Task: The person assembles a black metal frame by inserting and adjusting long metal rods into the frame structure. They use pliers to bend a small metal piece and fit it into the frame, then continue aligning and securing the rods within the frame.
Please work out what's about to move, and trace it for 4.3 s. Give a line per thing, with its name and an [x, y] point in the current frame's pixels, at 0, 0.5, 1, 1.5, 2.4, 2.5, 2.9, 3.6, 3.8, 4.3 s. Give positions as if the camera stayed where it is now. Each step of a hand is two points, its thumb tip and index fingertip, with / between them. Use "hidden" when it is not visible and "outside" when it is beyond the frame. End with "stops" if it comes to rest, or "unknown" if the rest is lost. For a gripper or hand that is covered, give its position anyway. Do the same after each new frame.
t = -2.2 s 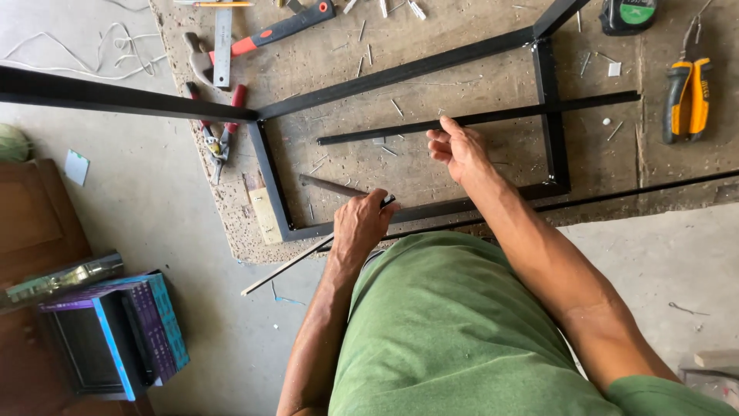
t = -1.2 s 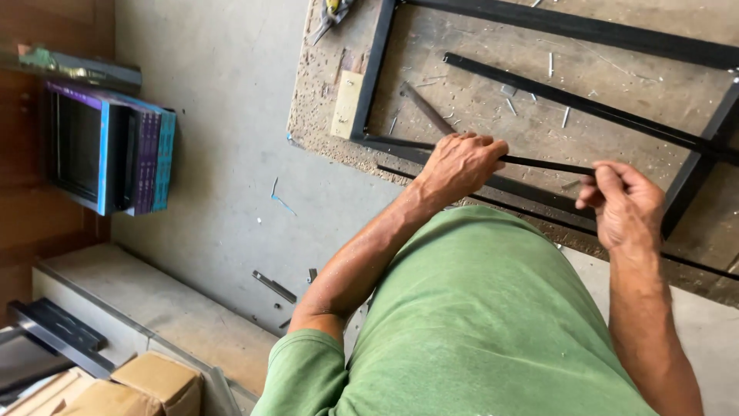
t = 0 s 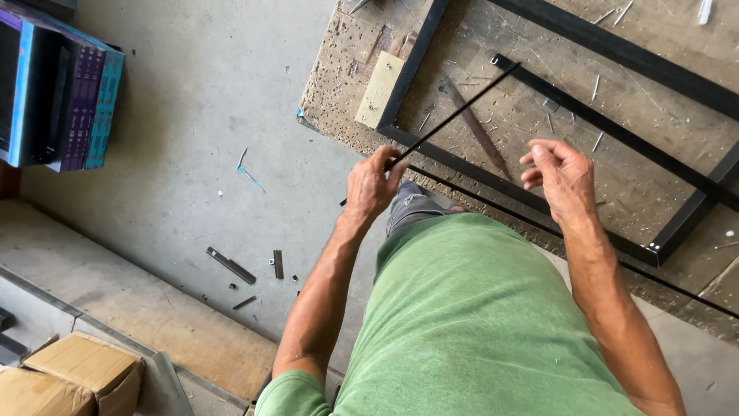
thin black metal strip: [430, 135] [499, 165] [387, 107] [392, 98] [390, 92] [389, 90] [389, 91] [396, 98] stops
left hand: [407, 165]/[401, 155] [465, 177]/[463, 170] [378, 136]/[371, 132] [384, 122]/[379, 119] [382, 114]/[377, 115] [381, 113]/[376, 113] [379, 116]/[372, 111] [372, 139]/[369, 133] [373, 137]/[376, 136] [368, 134]/[376, 148]
right hand: [538, 148]/[531, 145] [552, 186]/[542, 189] [519, 187]/[514, 187] [514, 184]/[509, 184] [429, 27]/[429, 49] [418, 13]/[423, 44] [419, 15]/[426, 41] [450, 32]/[442, 48] [449, 30]/[443, 47] [454, 39]/[448, 58]

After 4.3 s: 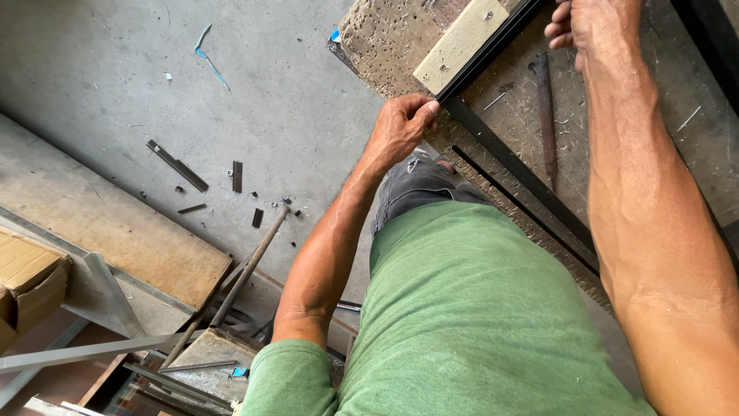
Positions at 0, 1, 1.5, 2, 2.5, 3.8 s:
left hand: [435, 104]/[437, 122] [433, 102]/[439, 104] stops
right hand: outside/[556, 19] [489, 150]/[497, 148] [479, 139]/[486, 137] stops

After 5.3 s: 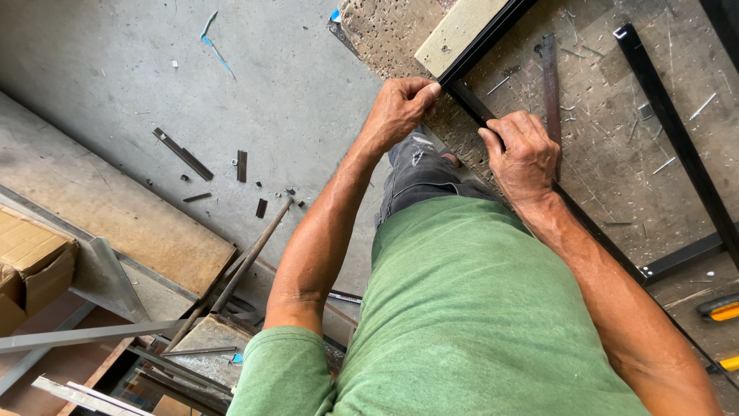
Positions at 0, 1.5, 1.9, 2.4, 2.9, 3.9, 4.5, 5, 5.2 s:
left hand: [436, 88]/[444, 93] [436, 87]/[428, 113] stops

